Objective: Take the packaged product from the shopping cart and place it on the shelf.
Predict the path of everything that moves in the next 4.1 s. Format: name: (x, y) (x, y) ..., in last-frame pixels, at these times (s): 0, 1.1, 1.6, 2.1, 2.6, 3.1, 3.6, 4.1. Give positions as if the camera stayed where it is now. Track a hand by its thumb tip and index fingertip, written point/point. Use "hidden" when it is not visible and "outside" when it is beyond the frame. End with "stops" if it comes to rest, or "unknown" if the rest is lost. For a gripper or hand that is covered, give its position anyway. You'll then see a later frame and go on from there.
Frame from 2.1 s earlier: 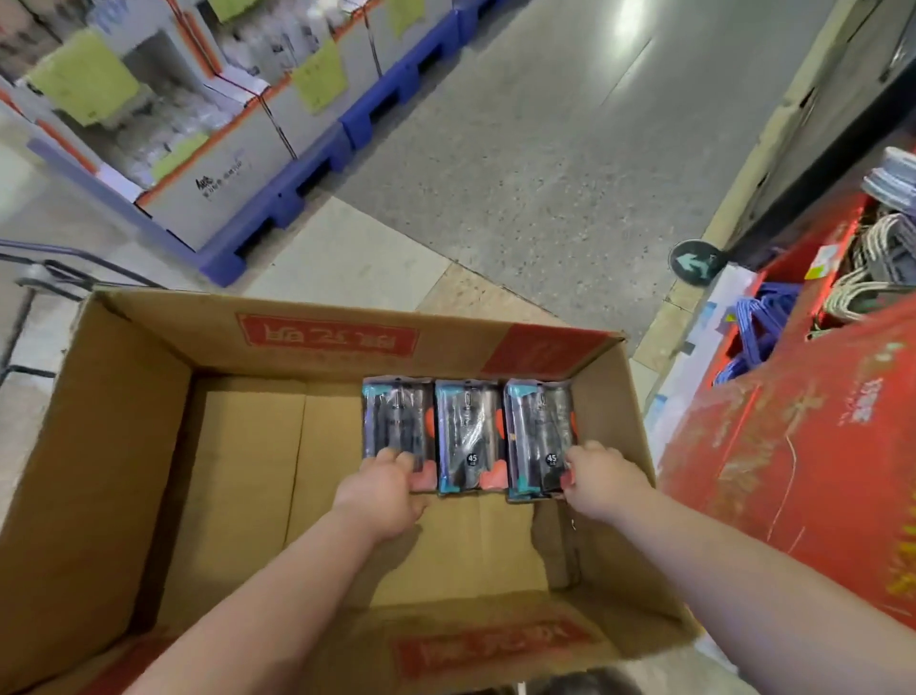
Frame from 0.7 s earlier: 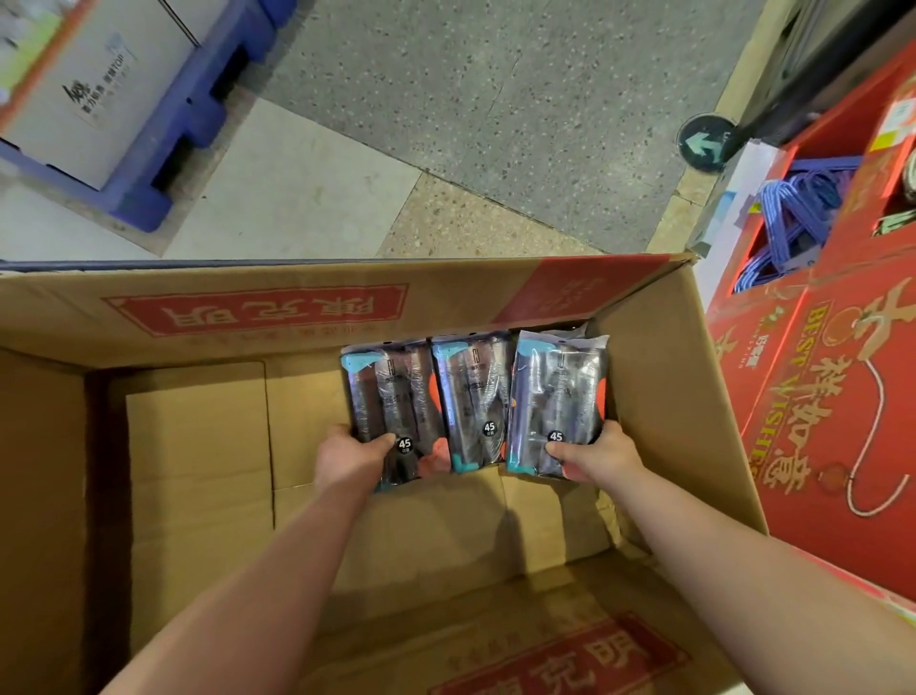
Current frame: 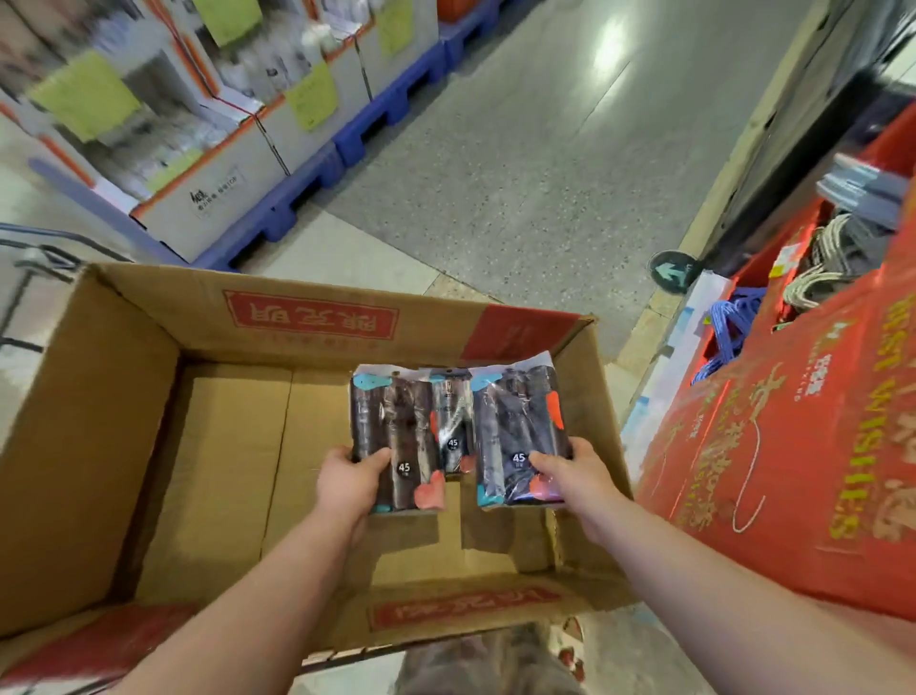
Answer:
pack of dark garbage bag rolls: (398, 438) outside hidden hidden hidden hidden hidden hidden
pack of dark garbage bag rolls: (520, 433) (665, 669) outside hidden hidden hidden hidden hidden
left hand: (387, 451)/(366, 454) outside unknown
right hand: (529, 453)/(545, 444) outside unknown

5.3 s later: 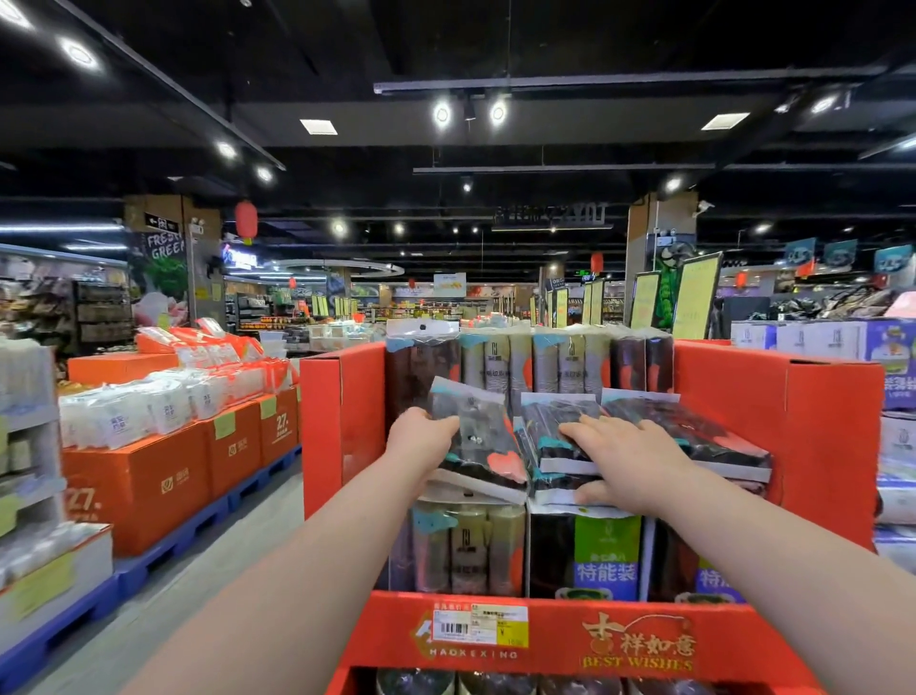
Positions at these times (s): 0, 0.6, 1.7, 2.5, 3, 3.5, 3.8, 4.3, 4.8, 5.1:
left hand: (455, 414)/(436, 417) (496, 489)/(471, 430) (484, 525)/(465, 473) outside outside unknown
right hand: (565, 487)/(554, 414) (562, 485)/(554, 414) (565, 513)/(540, 443) outside outside unknown

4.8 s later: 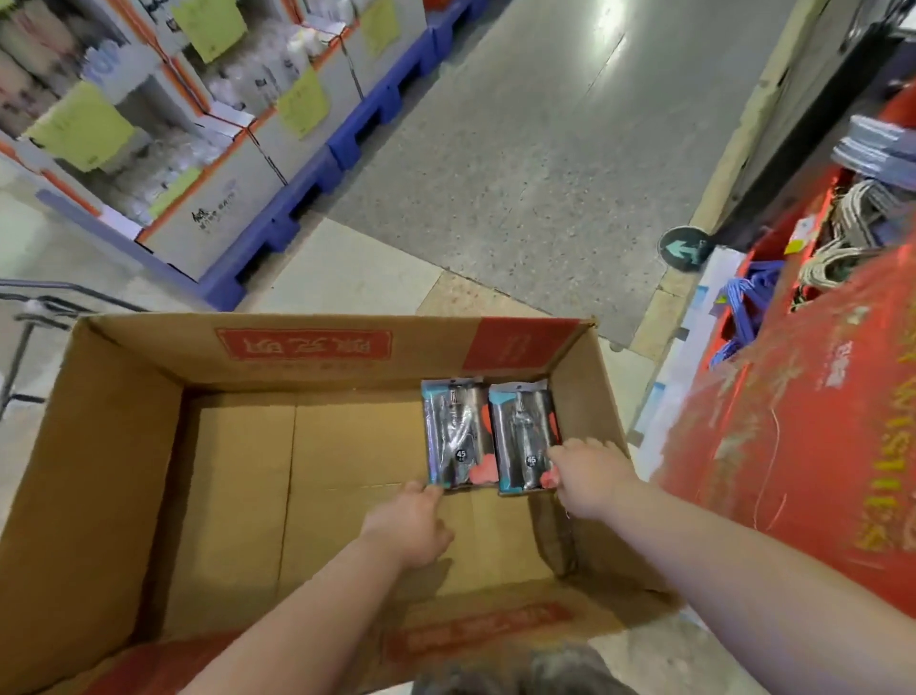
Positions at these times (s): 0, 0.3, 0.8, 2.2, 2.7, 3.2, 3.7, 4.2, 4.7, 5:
pack of dark garbage bag rolls: (459, 433) (459, 433) (460, 427) (448, 444) (487, 423) (656, 601) hidden hidden hidden hidden
pack of dark garbage bag rolls: (525, 436) (525, 436) (524, 435) (526, 449) (591, 442) outside hidden hidden hidden hidden
left hand: (452, 522)/(440, 488) (445, 490)/(438, 454) (461, 454)/(438, 446) (441, 465)/(435, 458) (468, 442)/(462, 423) (613, 621)/(607, 578) outside unknown
right hand: (563, 478)/(553, 457) (548, 483)/(544, 459) (524, 482)/(539, 434) (528, 483)/(548, 475) (591, 494)/(622, 475) outside unknown

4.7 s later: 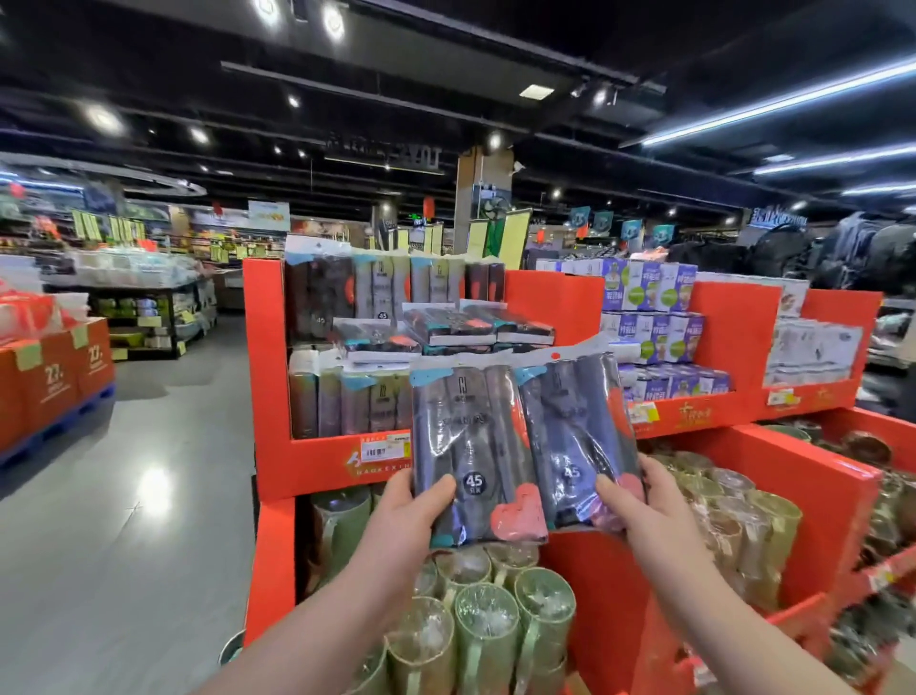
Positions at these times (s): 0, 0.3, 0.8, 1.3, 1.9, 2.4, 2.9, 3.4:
pack of dark garbage bag rolls: (474, 450) (431, 387) (375, 316) (386, 301) (383, 312) stops
pack of dark garbage bag rolls: (577, 437) (521, 381) (487, 309) (492, 286) (461, 277) (431, 300) stops
left hand: (450, 472)/(448, 460) (416, 394)/(398, 390) (358, 331)/(361, 329) (367, 296)/(345, 285) (405, 323)/(392, 308) (403, 328)/(392, 315) (402, 326)/(393, 308) (398, 337)/(391, 311)
right hand: (594, 481)/(599, 454) (534, 415)/(540, 394) (501, 336)/(500, 326) (506, 309)/(507, 296) (473, 289)/(475, 288) (435, 279)/(447, 279) (422, 327)/(414, 283) (422, 331)/(415, 289)

